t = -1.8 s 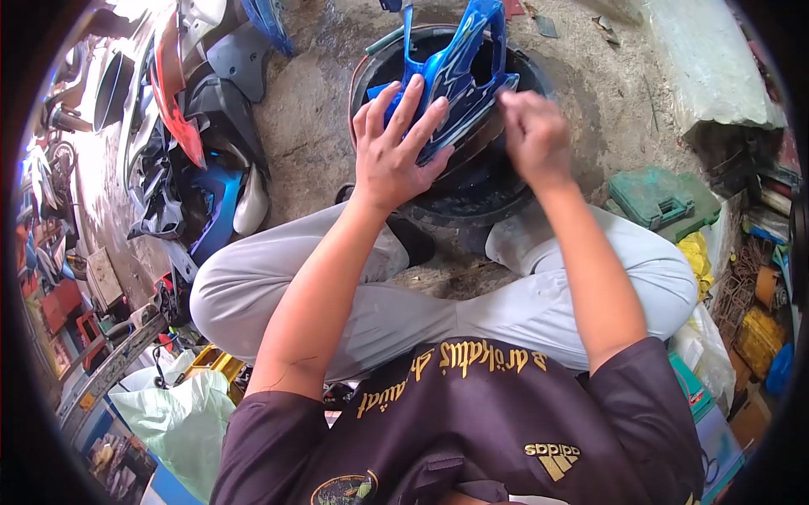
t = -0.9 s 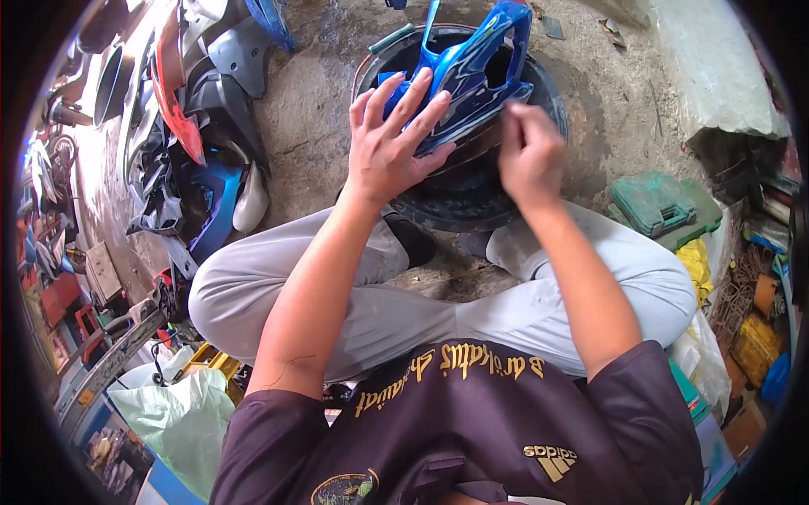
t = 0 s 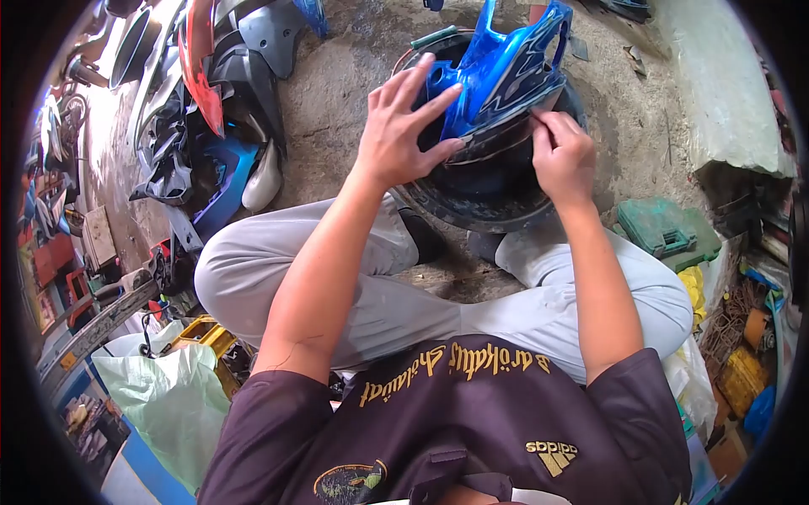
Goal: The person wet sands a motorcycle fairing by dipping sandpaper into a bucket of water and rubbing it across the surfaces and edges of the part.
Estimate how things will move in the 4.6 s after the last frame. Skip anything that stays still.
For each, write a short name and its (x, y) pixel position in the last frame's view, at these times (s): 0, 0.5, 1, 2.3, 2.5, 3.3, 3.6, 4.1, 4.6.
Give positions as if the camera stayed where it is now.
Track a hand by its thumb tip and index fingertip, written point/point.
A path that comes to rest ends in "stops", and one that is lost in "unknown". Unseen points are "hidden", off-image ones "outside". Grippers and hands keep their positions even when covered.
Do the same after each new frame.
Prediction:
reddish piece of sandpaper: (533, 114) (493, 121) (502, 119) (489, 120) (528, 104) (511, 115) (525, 107) (503, 116) (523, 108)
left hand: (458, 144)/(462, 82) (464, 139)/(446, 64) (465, 137)/(439, 61) unknown
right hand: (529, 126)/(526, 117) (506, 128)/(500, 116) (505, 131)/(498, 119) (497, 132)/(490, 118) (524, 116)/(520, 106) (509, 127)/(504, 116) (518, 119)/(513, 108) (509, 125)/(502, 113) (516, 123)/(511, 109)

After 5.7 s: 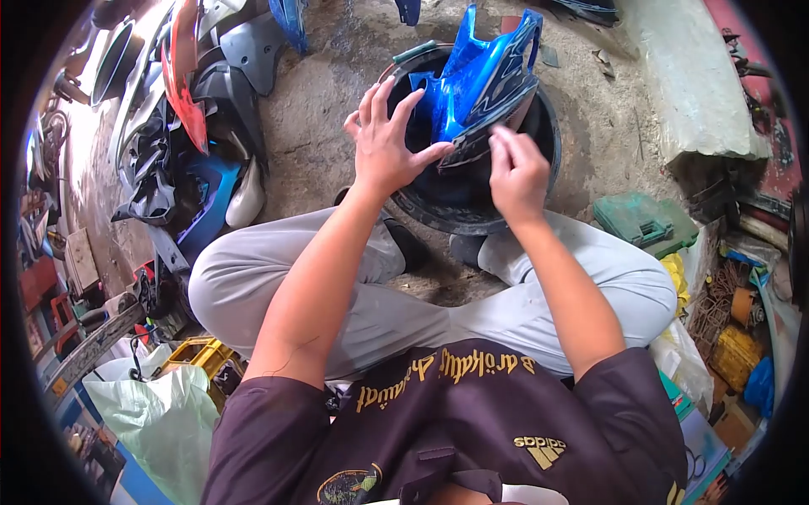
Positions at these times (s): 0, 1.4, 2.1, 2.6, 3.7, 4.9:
reddish piece of sandpaper: (496, 129) (519, 105) (524, 102) (527, 87) (512, 104) (509, 106)
left hand: (449, 149)/(419, 91) (450, 149)/(419, 92) (448, 153)/(470, 128) (448, 153)/(471, 133) (450, 152)/(460, 118) (454, 151)/(437, 94)
right hand: (502, 135)/(502, 125) (522, 121)/(517, 113) (530, 116)/(522, 105) (529, 111)/(520, 103) (518, 122)/(512, 114) (514, 128)/(503, 117)

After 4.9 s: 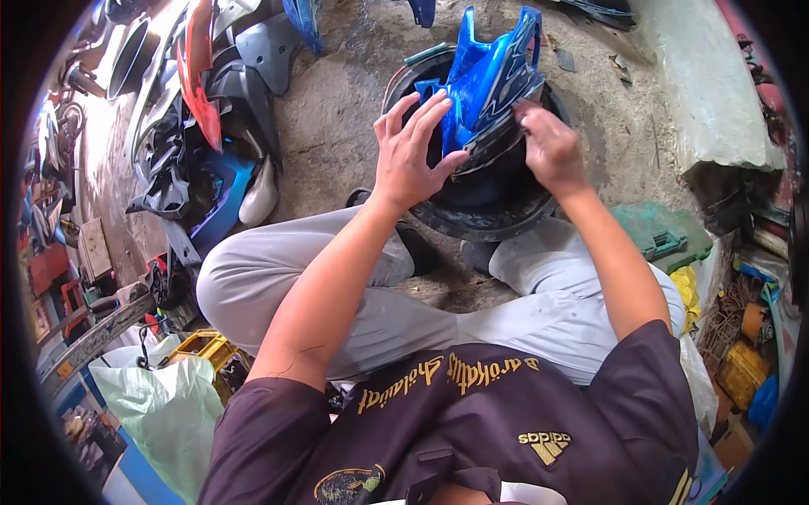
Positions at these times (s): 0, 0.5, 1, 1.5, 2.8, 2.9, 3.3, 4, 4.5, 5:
reddish piece of sandpaper: (521, 111) (487, 140) (506, 120) (481, 142) (477, 148) (497, 130) (516, 118) (508, 113) (513, 113) (546, 96)
left hand: (463, 156)/(446, 99) (463, 156)/(434, 95) stops
right hand: (525, 134)/(514, 123) (506, 154)/(492, 144) (515, 141)/(502, 130) (503, 155)/(491, 143) (501, 159)/(488, 149) (514, 143)/(502, 132) (519, 140)/(505, 126) (524, 135)/(509, 123) (530, 133)/(515, 123) (551, 104)/(544, 91)

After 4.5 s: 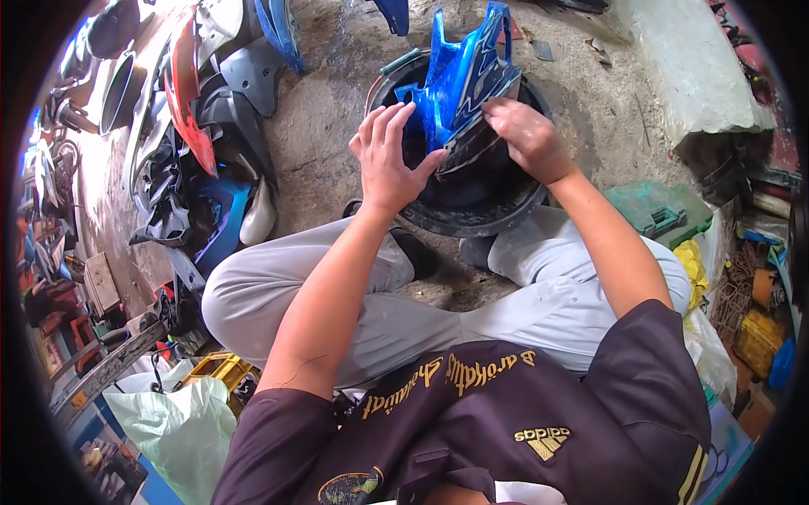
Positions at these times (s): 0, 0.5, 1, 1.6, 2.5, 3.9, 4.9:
reddish piece of sandpaper: (489, 107) (521, 86) (469, 131) (502, 92) (486, 112) stops
right hand: (510, 124)/(492, 116) (527, 93)/(518, 81) (496, 134)/(482, 123) (513, 107)/(500, 96) (495, 135)/(485, 129) (492, 134)/(480, 125) (494, 132)/(482, 122)

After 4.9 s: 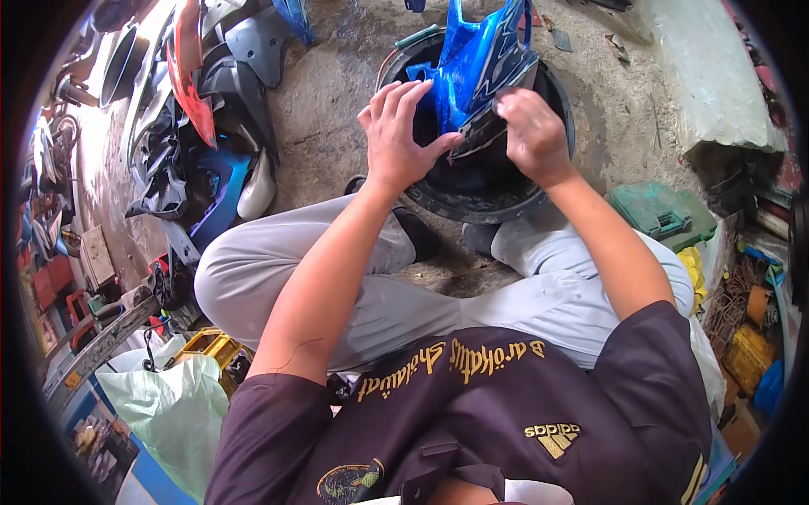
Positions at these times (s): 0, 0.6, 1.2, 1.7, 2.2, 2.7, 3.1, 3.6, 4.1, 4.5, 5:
reddish piece of sandpaper: (502, 98) (482, 114) (469, 128) (488, 112) (482, 113) (468, 131) (485, 109) (517, 91) (508, 90) (515, 85) (495, 111)
right hand: (511, 117)/(500, 106) (504, 126)/(488, 115) (497, 135)/(481, 125) (501, 127)/(488, 117) (501, 125)/(489, 115) (495, 136)/(479, 128) (506, 120)/(487, 106) (526, 108)/(511, 99) (524, 103)/(513, 93) (527, 101)/(518, 92) (507, 118)/(497, 111)

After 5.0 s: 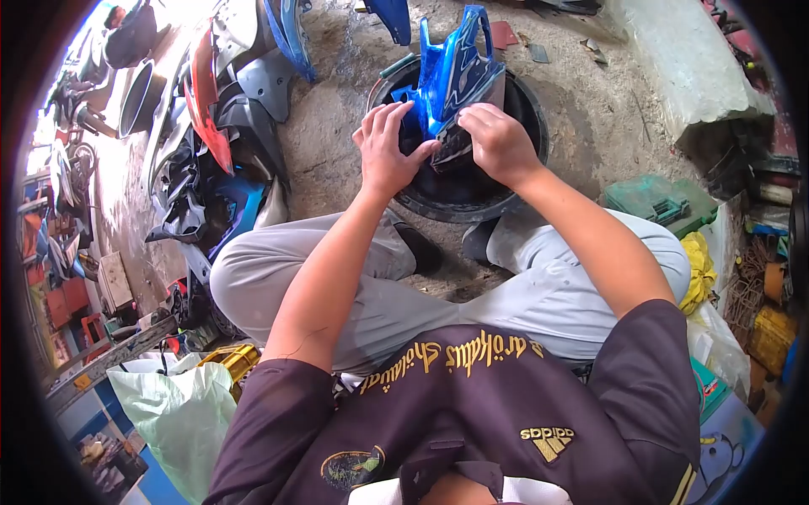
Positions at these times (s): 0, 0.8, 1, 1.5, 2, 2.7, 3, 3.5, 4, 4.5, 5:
blue motorcycle fairing: (455, 83) (461, 95) (462, 97) (462, 99) (460, 114) (469, 112) (470, 107) (464, 103) stops
reddish piece of sandpaper: (464, 117) (509, 131) (505, 123) (516, 122) (517, 104) (496, 128) (504, 112) (472, 115) (461, 125) (483, 107) (494, 121)
left hand: (437, 145)/(407, 101) (464, 72)/(459, 18) (473, 59)/(487, 17) (478, 77)/(475, 44) (458, 106)/(455, 86) (482, 83)/(499, 48) (473, 76)/(496, 47) (471, 69)/(478, 40) (466, 65)/(477, 39) (464, 68)/(474, 42) (468, 72)/(477, 44)
right hand: (475, 122)/(465, 117) (507, 101)/(506, 96) (501, 95)/(503, 92) (507, 125)/(508, 117) (514, 104)/(515, 96) (499, 101)/(493, 103) (498, 101)/(499, 97) (467, 122)/(469, 112) (461, 123)/(460, 120) (473, 110)/(474, 105) (497, 100)/(498, 96)

